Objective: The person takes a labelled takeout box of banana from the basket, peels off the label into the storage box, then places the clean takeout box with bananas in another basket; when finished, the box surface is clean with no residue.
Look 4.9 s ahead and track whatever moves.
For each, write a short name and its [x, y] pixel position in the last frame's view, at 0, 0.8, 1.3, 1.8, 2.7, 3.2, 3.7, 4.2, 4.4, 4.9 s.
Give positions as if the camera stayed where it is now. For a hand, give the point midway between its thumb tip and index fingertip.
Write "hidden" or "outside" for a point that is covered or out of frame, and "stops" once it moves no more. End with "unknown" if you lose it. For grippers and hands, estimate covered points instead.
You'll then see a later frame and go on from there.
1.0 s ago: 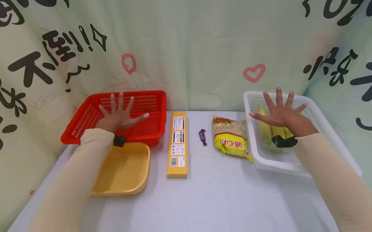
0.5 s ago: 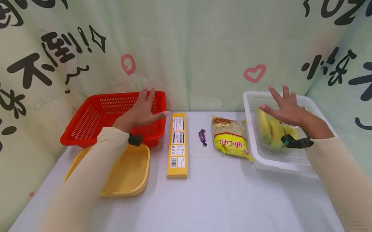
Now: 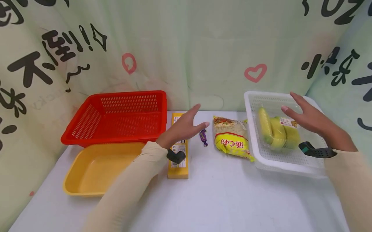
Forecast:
clear plastic takeout box of bananas: [282, 130] [282, 130] hidden hidden [278, 125] [281, 119] [283, 117] [281, 119] [277, 121] [261, 132]
white banana label sticker: [288, 122] [288, 122] hidden hidden [287, 117] [291, 111] [296, 107] [291, 110] [287, 110] [272, 118]
left hand: [209, 114] [248, 131] [260, 134] [260, 134] [258, 135] [260, 135] [252, 129] [235, 114] [230, 113] [220, 109]
right hand: [290, 101] [309, 115] unknown

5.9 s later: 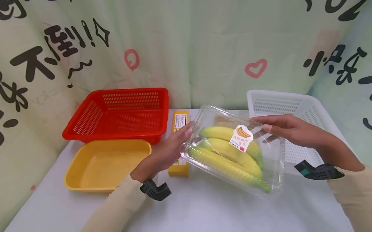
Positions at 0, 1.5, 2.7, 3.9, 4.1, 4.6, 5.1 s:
clear plastic takeout box of bananas: [234, 151] [217, 184] [210, 195] [212, 191] stops
white banana label sticker: [241, 138] [221, 170] [215, 183] [215, 177] stops
left hand: [199, 126] [183, 170] [179, 183] [179, 178] [179, 174] stops
right hand: [261, 126] [235, 151] [226, 162] [227, 156] [226, 160] [223, 165] [221, 164]

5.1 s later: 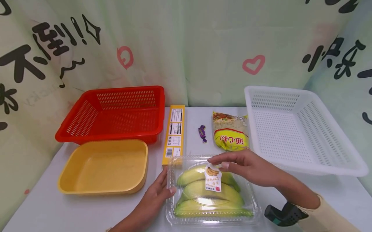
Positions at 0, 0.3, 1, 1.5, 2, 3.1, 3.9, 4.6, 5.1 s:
white banana label sticker: [213, 178] [213, 178] [213, 178] [213, 178] [215, 181] [215, 182] [215, 181] [218, 179] [221, 171]

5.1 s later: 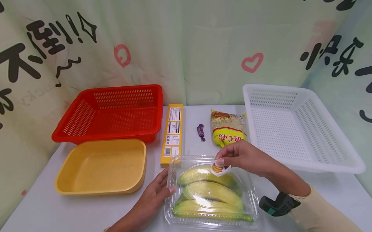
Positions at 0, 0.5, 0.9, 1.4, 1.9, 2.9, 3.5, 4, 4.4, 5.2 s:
white banana label sticker: [220, 169] [212, 163] [198, 159] [182, 154] [167, 154] [149, 148] [146, 152] [145, 153] [142, 153] [132, 167]
left hand: [178, 173] [172, 167] [166, 161] [152, 158] [119, 153] [78, 160] [86, 169] stops
right hand: [222, 161] [214, 156] [203, 153] [186, 148] [171, 147] [154, 144] [151, 146] [150, 147] [149, 147] [153, 146]

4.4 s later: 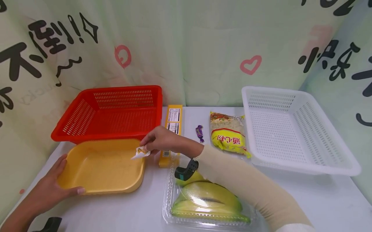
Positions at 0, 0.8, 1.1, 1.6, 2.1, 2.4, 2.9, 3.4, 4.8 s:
white banana label sticker: [141, 153] [131, 167] stops
left hand: [83, 168] [84, 168] [84, 169] [84, 169] [83, 168] [82, 163] [114, 159] [147, 164] [175, 187]
right hand: [148, 147] [152, 146] [157, 141] [168, 140] [180, 143] [189, 144] [207, 144] [224, 150] [247, 175]

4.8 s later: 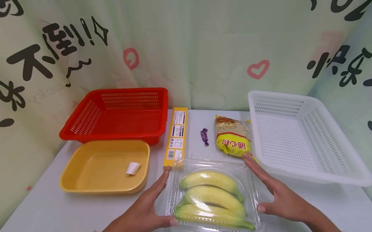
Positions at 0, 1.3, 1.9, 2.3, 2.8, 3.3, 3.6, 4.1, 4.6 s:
clear plastic takeout box of bananas: [212, 195] [208, 189] [199, 174] [192, 162] [180, 142] [165, 125] [157, 119] [145, 115] [137, 111]
left hand: [178, 190] [176, 187] [167, 172] [160, 159] [151, 143] [139, 126] [131, 119] [121, 112] [115, 108]
right hand: [253, 181] [252, 173] [240, 152] [233, 140] [222, 121] [208, 106] [198, 100] [184, 98] [172, 92]

